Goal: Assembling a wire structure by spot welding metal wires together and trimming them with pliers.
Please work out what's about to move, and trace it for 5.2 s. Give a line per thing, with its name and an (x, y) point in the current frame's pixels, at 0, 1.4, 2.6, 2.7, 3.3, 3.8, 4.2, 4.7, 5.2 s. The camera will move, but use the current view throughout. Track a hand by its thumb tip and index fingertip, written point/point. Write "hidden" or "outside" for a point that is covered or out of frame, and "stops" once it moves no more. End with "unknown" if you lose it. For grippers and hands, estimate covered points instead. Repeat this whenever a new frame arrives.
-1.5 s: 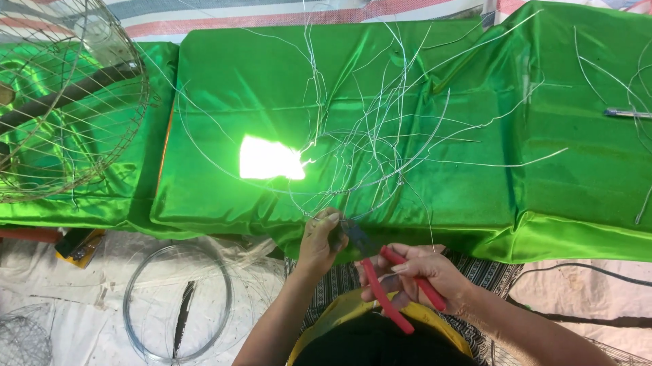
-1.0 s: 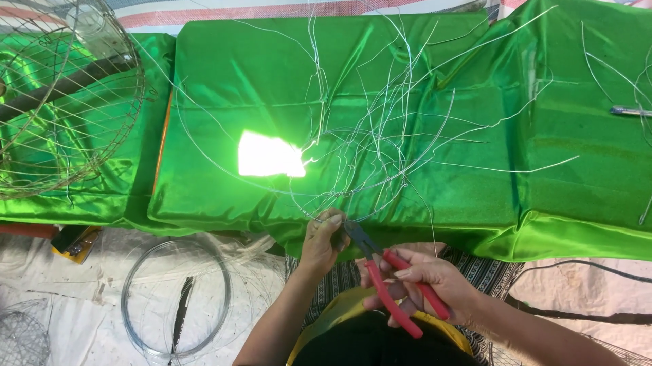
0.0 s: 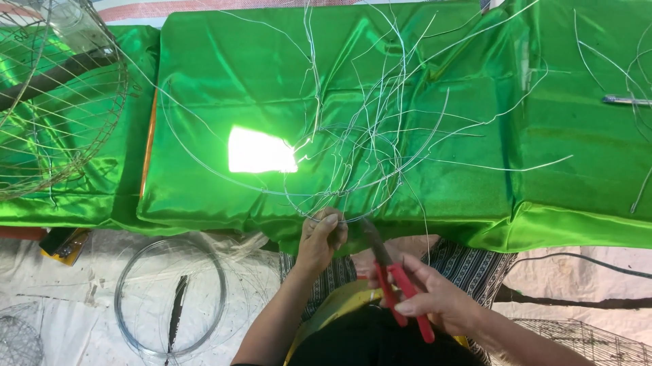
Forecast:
red-handled pliers: (393, 274) (396, 250) (400, 256) (400, 256) (409, 258) (412, 264) (411, 241) (403, 231) (399, 232)
right hand: (397, 309)/(377, 272) (404, 278)/(403, 266) (411, 284)/(401, 266) (412, 283)/(404, 266) (409, 279)/(407, 273) (412, 287)/(400, 279) (407, 282)/(393, 255) (395, 263)/(396, 252) (396, 261)/(399, 250)

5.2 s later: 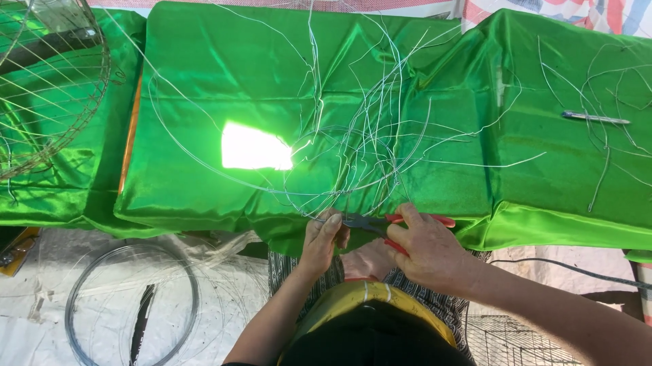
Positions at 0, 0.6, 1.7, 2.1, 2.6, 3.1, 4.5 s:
red-handled pliers: (395, 229) (395, 229) (396, 229) (396, 230) (396, 230) (401, 245) (430, 262)
right hand: (393, 257)/(395, 246) (391, 249)/(397, 242) (393, 250)/(394, 239) (390, 254)/(387, 238) (390, 247)/(391, 239) (399, 269)/(396, 261) (444, 291)/(398, 263)

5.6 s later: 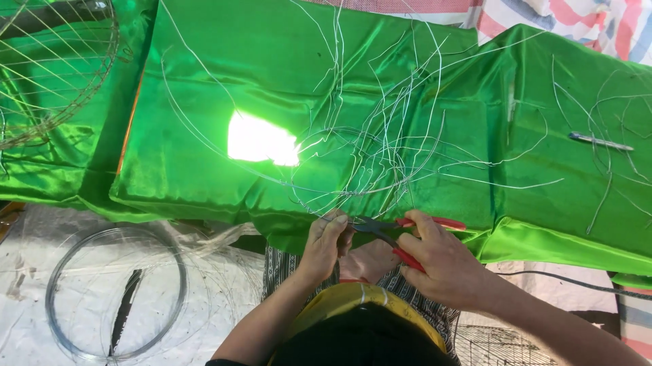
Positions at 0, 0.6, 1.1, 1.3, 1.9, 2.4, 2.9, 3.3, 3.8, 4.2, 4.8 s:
red-handled pliers: (402, 237) (401, 232) (402, 229) (401, 227) (400, 224) (398, 228) (436, 245) (476, 206) (473, 188) (516, 179) (548, 186)
wire ring frame with loose strands: (362, 153) (360, 153) (362, 152) (362, 152) (361, 151) (361, 152) (360, 149) (361, 141) (365, 138) (355, 124) (350, 127)
left hand: (344, 218)/(345, 238) (343, 218)/(345, 240) (344, 220)/(349, 234) (342, 218)/(348, 233) (339, 218)/(345, 234) (337, 217)/(349, 236) (334, 210)/(348, 217) (312, 192)/(327, 198) (305, 187)/(315, 196) (296, 178)/(310, 189) (278, 175)/(299, 179)
right hand: (404, 270)/(406, 263) (406, 252)/(404, 254) (411, 247)/(405, 238) (405, 251)/(398, 235) (402, 241)/(400, 231) (395, 247)/(398, 237) (427, 260)/(439, 256) (463, 219)/(479, 215) (449, 193)/(463, 197) (505, 178)/(517, 185) (518, 203)/(531, 198)

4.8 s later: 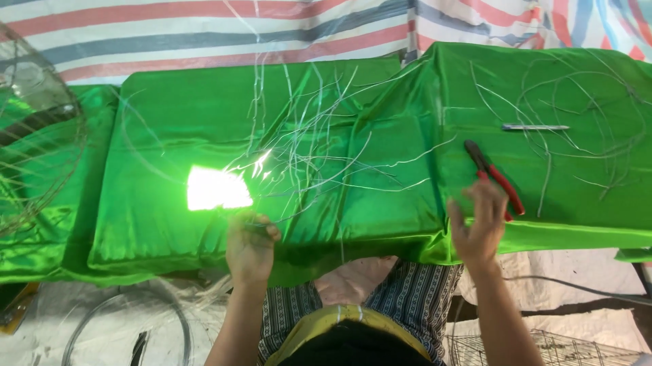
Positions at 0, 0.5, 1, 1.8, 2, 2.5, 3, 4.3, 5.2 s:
wire ring frame with loose strands: (290, 163) (288, 167) (286, 170) (287, 173) (290, 173) (277, 174) (260, 172) (265, 172) (267, 165)
left hand: (232, 218)/(252, 218) (231, 219)/(253, 216) (229, 223)/(249, 215) (233, 220)/(250, 216) (233, 218)/(250, 214) (214, 218)/(237, 218) (193, 214)/(212, 208) (222, 237)/(213, 227) (272, 213)/(253, 224)
right hand: (452, 200)/(463, 193) (384, 270)/(388, 263) (371, 296)/(373, 286) (373, 310)/(376, 298) (368, 299)/(369, 287) (323, 285)/(311, 277) (356, 244)/(347, 222) (329, 213)/(325, 215) (323, 199)/(321, 212)

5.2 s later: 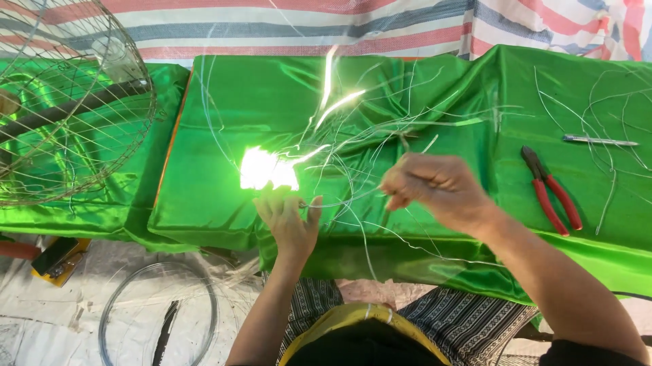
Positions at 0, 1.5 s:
wire ring frame with loose strands: (331, 150) (316, 175)
left hand: (323, 199)/(303, 208) (306, 228)/(294, 211)
right hand: (396, 185)/(389, 199) (351, 192)/(349, 187)

